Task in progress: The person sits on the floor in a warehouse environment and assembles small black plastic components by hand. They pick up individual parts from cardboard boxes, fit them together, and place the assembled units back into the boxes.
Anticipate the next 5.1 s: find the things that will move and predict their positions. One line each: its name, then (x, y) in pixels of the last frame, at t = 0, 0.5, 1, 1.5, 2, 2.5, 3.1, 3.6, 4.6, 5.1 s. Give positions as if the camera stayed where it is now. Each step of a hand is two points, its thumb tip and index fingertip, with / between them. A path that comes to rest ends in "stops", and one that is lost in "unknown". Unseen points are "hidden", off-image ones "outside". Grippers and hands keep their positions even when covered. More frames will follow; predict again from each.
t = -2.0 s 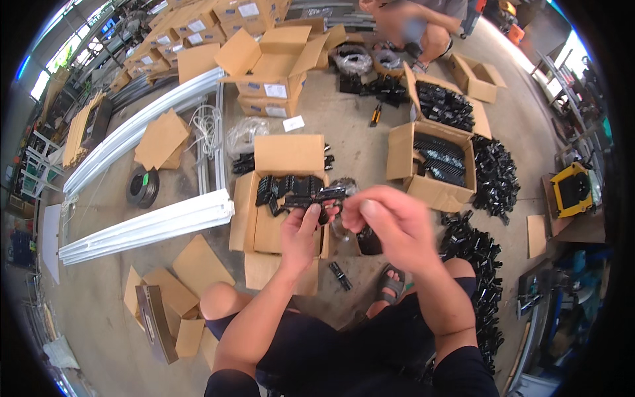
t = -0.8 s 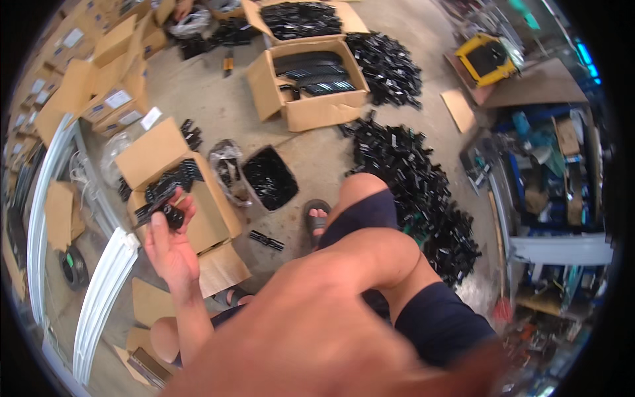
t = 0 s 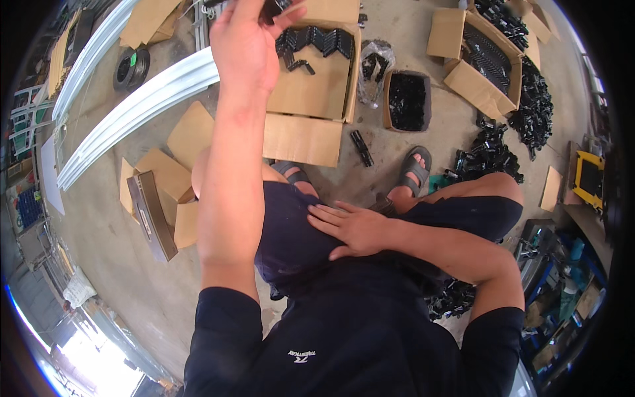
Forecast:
black pipe joint assembly: (266, 8) (373, 53) (399, 63) (395, 59) (390, 64) (370, 33) (359, 22) (363, 11) (380, 38) (390, 40)
left hand: outside (377, 63)/(385, 66) (398, 73)/(400, 61) (398, 80)/(399, 59) (402, 85)/(396, 62) (374, 47)/(351, 22) (358, 43)/(331, 7) (366, 37)/(337, 3) (374, 59)/(364, 0) (382, 62)/(379, 3)
right hand: (335, 257)/(315, 218) (423, 67)/(414, 29) (420, 76)/(411, 51) (421, 76)/(410, 50) (403, 78)/(399, 65) (406, 73)/(410, 76) (403, 118)/(405, 118) (375, 91)/(375, 87) (405, 50)/(399, 36) (401, 50)/(396, 39)

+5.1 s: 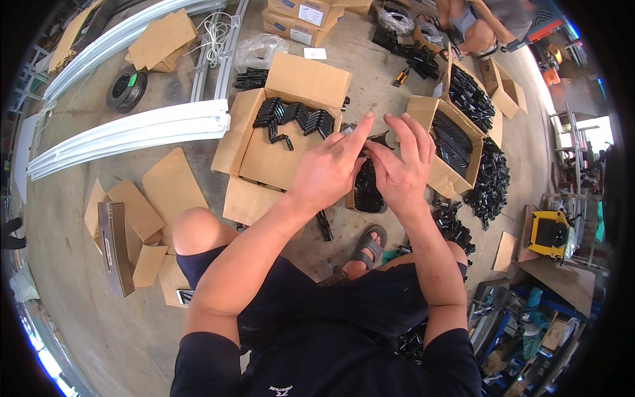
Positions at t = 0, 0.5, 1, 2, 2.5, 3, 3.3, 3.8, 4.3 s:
black pipe joint assembly: (369, 145) (369, 146) (371, 153) (324, 112) (326, 112) (328, 110) (324, 105) (337, 115) (331, 105)
left hand: (358, 162)/(368, 114) (359, 162)/(370, 116) (357, 169)/(373, 126) (315, 120)/(310, 108) (326, 124)/(321, 112) (326, 121)/(321, 109) (324, 114)/(319, 103) (337, 121)/(332, 111) (333, 111)/(329, 103)
right hand: (376, 153)/(374, 145) (376, 153)/(374, 145) (380, 161)/(375, 152) (347, 162)/(350, 162) (334, 149)/(336, 140) (335, 154)/(339, 144) (340, 159)/(343, 147) (335, 163)/(339, 153) (335, 163)/(339, 154)

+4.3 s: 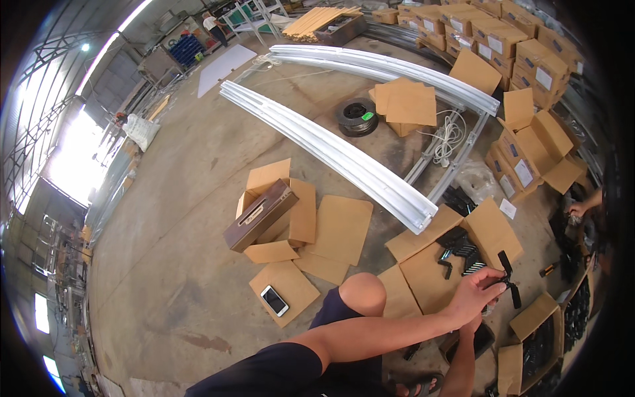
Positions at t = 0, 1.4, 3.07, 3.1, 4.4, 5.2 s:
right hand: (463, 309)/(470, 304) (506, 295)/(508, 290) (511, 293)/(510, 293) (511, 293)/(510, 293) (516, 298)/(513, 298) (516, 298)/(513, 299)

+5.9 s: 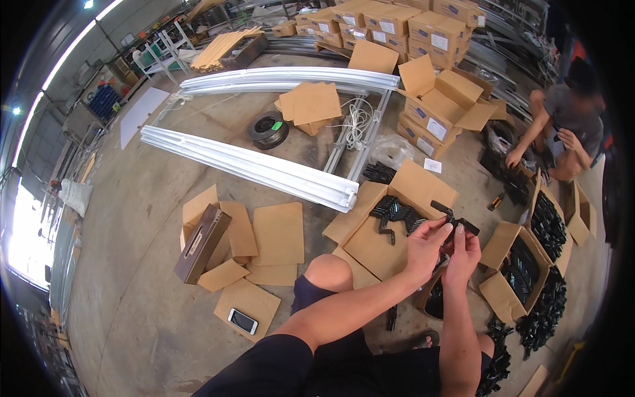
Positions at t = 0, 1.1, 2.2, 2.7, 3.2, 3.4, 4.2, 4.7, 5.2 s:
black pipe joint assembly: (453, 221) (455, 221) (439, 268) (436, 260) (426, 238) (423, 247) (430, 274) (435, 281) (409, 360)
black half-pipe clamp piece: (391, 318) (391, 318) (391, 318) (391, 318) (391, 318) (391, 305) (442, 276) (438, 283) (411, 361)
left hand: (446, 226)/(447, 221) (447, 228)/(446, 218) (440, 251)/(444, 267) (440, 268)/(442, 266) (423, 231)/(431, 233) (424, 234)/(431, 242) (431, 275)/(435, 269) (431, 286)/(435, 280) (391, 363)/(413, 368)
right hand: (460, 228)/(457, 230) (468, 236)/(472, 220) (441, 273)/(452, 254) (447, 259)/(452, 249) (396, 308)/(403, 312) (388, 318)/(398, 307) (439, 297)/(453, 265) (435, 301)/(447, 273) (430, 369)/(417, 342)

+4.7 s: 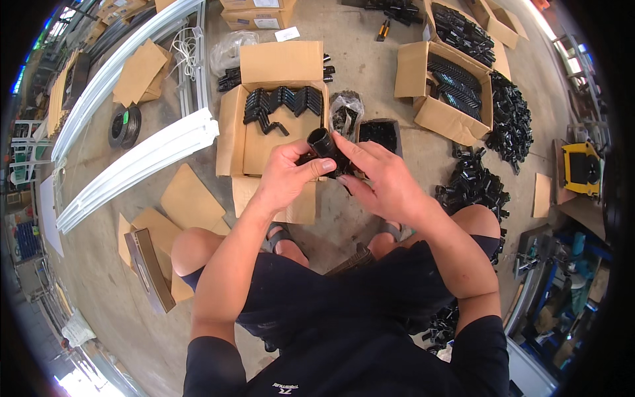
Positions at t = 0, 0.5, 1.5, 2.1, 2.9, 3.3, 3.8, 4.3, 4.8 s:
black pipe joint assembly: (331, 156) (346, 292) (355, 163) (352, 168) (326, 147) (333, 152) (328, 159) stops
black half-pipe clamp piece: (335, 157) (350, 289) (357, 162) (346, 153) (323, 144) (330, 151) (325, 159) stops
small black bolt: hidden hidden hidden hidden hidden (346, 114) (324, 155) hidden hidden
left hand: (330, 164)/(333, 153) (329, 301)/(366, 289) (356, 183)/(357, 156) (346, 160)/(355, 148) (328, 159)/(318, 141) (327, 168)/(319, 153) stops
right hand: (349, 180)/(338, 139) (378, 299)/(334, 270) (360, 177)/(366, 139) (373, 113)/(371, 107) (378, 155)/(379, 155) (355, 118)/(350, 108) (336, 160)/(332, 150) stops

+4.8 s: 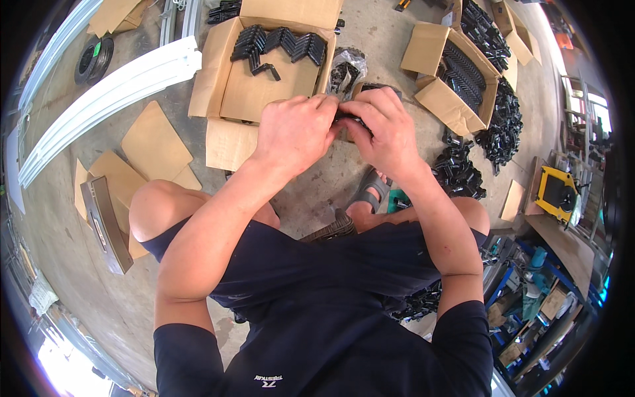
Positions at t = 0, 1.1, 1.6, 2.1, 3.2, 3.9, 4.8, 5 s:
black pipe joint assembly: (345, 118) (357, 109) (313, 46) (287, 36) (336, 85) (346, 85) stops
black half-pipe clamp piece: (345, 117) (357, 83) (308, 31) (273, 7) (334, 68) (347, 66) stops
left hand: (331, 127)/(330, 106) (353, 94)/(343, 78) (301, 17)/(290, 8) (280, 16)/(270, 17) (327, 68)/(324, 62) (340, 70)/(330, 64) stops
right hand: (349, 121)/(348, 103) (371, 77)/(360, 67) (337, 88)/(339, 92) (328, 94)/(332, 95) (378, 73)/(371, 67) (371, 67)/(365, 63) (358, 74)/(352, 74) (359, 77)/(356, 75)

